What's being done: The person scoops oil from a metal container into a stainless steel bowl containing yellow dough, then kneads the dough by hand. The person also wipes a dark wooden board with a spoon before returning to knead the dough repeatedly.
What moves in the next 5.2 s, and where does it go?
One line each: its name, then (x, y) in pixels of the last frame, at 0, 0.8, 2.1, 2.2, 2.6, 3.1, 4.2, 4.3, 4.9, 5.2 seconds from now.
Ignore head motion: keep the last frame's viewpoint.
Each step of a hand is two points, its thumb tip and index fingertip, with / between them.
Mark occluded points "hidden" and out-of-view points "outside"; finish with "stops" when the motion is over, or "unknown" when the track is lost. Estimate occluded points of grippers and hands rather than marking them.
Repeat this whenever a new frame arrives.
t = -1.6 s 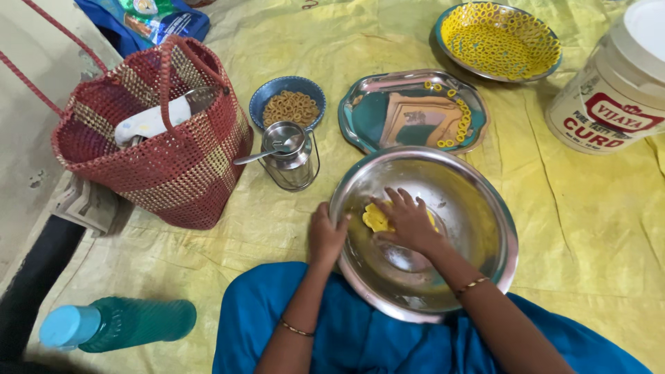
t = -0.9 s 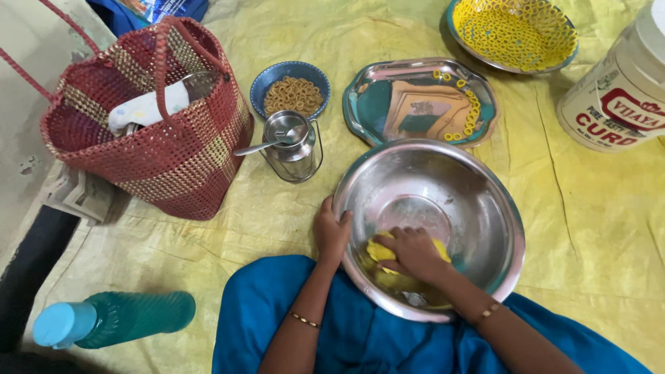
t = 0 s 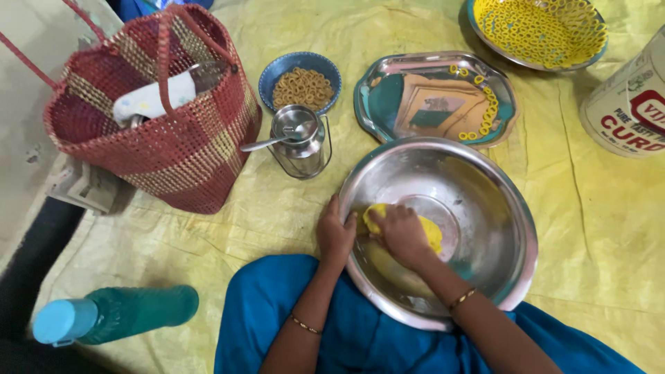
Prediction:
yellow dough lump: (403, 229) (426, 217) (422, 238) (422, 247) (402, 253) (405, 220) (404, 224) (405, 213) (416, 256) (405, 259)
right hand: (373, 237)/(373, 212) (408, 260)/(404, 226) (406, 273)/(399, 241) (419, 288)/(406, 258) (406, 274)/(402, 232) (419, 218)/(412, 200) (419, 234)/(415, 202) (414, 223)/(419, 193) (425, 295)/(424, 256) (422, 271)/(423, 253)

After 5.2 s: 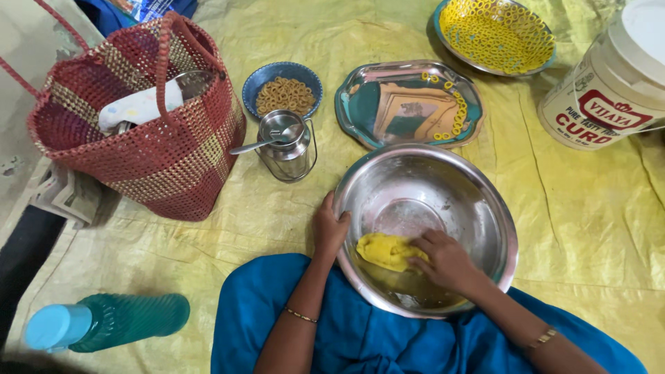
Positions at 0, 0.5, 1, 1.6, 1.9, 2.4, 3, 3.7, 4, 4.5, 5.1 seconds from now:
yellow dough lump: (395, 251) (405, 243) (444, 269) (424, 270) (398, 260) (395, 250) (412, 224) (402, 227) (411, 207) (421, 240) (420, 236)
right hand: (411, 261)/(411, 244) (385, 246)/(374, 207) (459, 241)/(450, 228) (430, 297)/(416, 247) (388, 272)/(387, 236) (384, 247)/(388, 222) (414, 254)/(410, 222) (384, 242)/(383, 205) (404, 213)/(399, 183) (409, 293)/(402, 252) (382, 257)/(377, 229)

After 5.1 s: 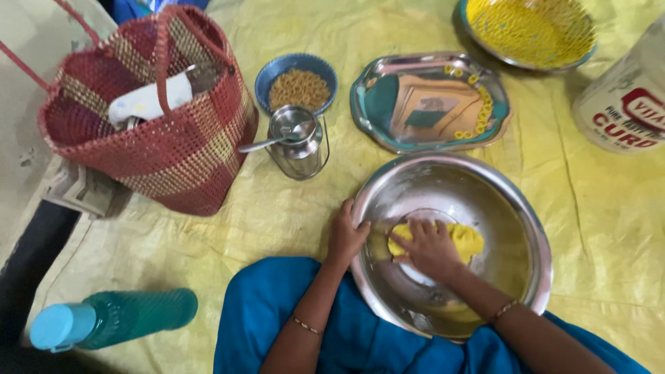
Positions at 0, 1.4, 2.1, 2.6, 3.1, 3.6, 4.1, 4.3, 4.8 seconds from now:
yellow dough lump: (436, 241) (443, 262) (448, 255) (448, 257) (434, 235) (445, 249) (431, 255) (424, 253) (422, 227)
right hand: (395, 261)/(391, 231) (404, 268)/(393, 237) (443, 252)/(444, 229) (446, 291)/(418, 258) (408, 232)/(409, 212) (440, 303)/(420, 266) (432, 268)/(430, 229) (423, 263)/(425, 230) (429, 222)/(421, 201)

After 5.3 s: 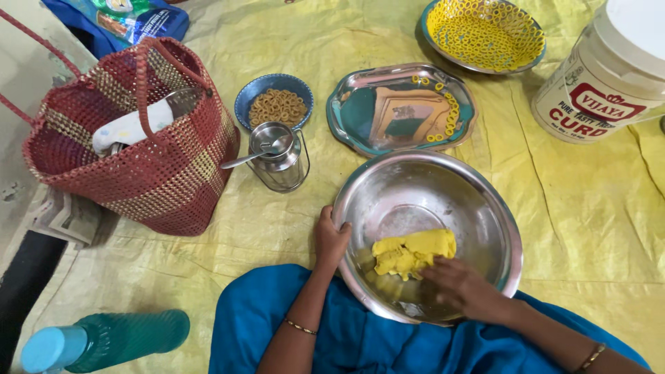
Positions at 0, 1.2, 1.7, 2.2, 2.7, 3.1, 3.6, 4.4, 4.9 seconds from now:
yellow dough lump: (414, 252) (388, 242) (404, 227) (393, 223) (389, 228) (406, 243) (393, 238) (391, 237) (400, 229)
right hand: (437, 300)/(421, 270) (384, 241)/(388, 224) (419, 239)/(406, 223) (385, 229)/(387, 197) (367, 237)/(372, 222) (403, 257)/(388, 243) (394, 257)/(388, 238) (378, 233)/(379, 209) (398, 227)/(399, 201)

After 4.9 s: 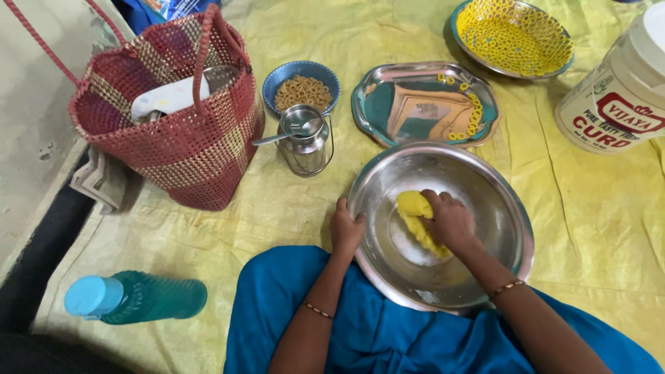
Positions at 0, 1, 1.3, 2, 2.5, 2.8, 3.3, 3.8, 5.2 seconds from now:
yellow dough lump: (422, 221) (406, 227) (416, 242) (410, 241) (423, 237) (413, 243) (406, 234) (402, 235) (407, 231)
right hand: (420, 219)/(423, 194) (405, 228)/(408, 201) (415, 236)/(417, 216) (428, 271)/(433, 218) (435, 212)/(443, 207) (413, 250)/(418, 211) (394, 250)/(382, 222) (390, 240)/(385, 214) (385, 226)/(389, 204)

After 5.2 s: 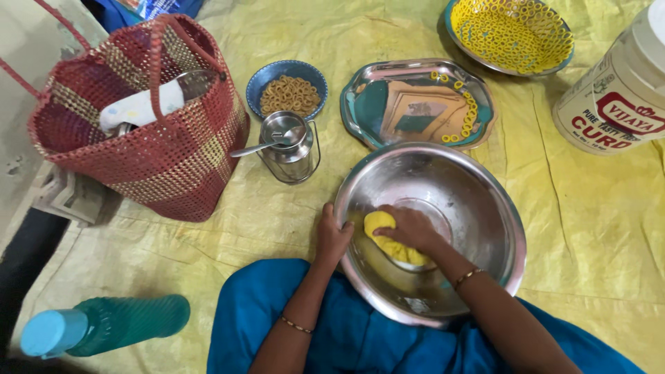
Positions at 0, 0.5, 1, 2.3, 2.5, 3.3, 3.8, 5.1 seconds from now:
yellow dough lump: (397, 238) (407, 214) (414, 250) (397, 217) (417, 201) (420, 196) stops
left hand: (350, 222)/(333, 204) (351, 218)/(335, 202) (350, 217)/(335, 199) (350, 215)/(336, 199) (352, 215)/(337, 198) (352, 216)/(337, 203) (354, 216)/(338, 203) (350, 208)/(340, 205)
right hand: (374, 233)/(378, 210) (401, 249)/(385, 213) (399, 279)/(386, 231) (395, 232)/(403, 194) (439, 235)/(438, 213) (398, 303)/(389, 280) (509, 226)/(506, 221) (402, 301)/(392, 280)

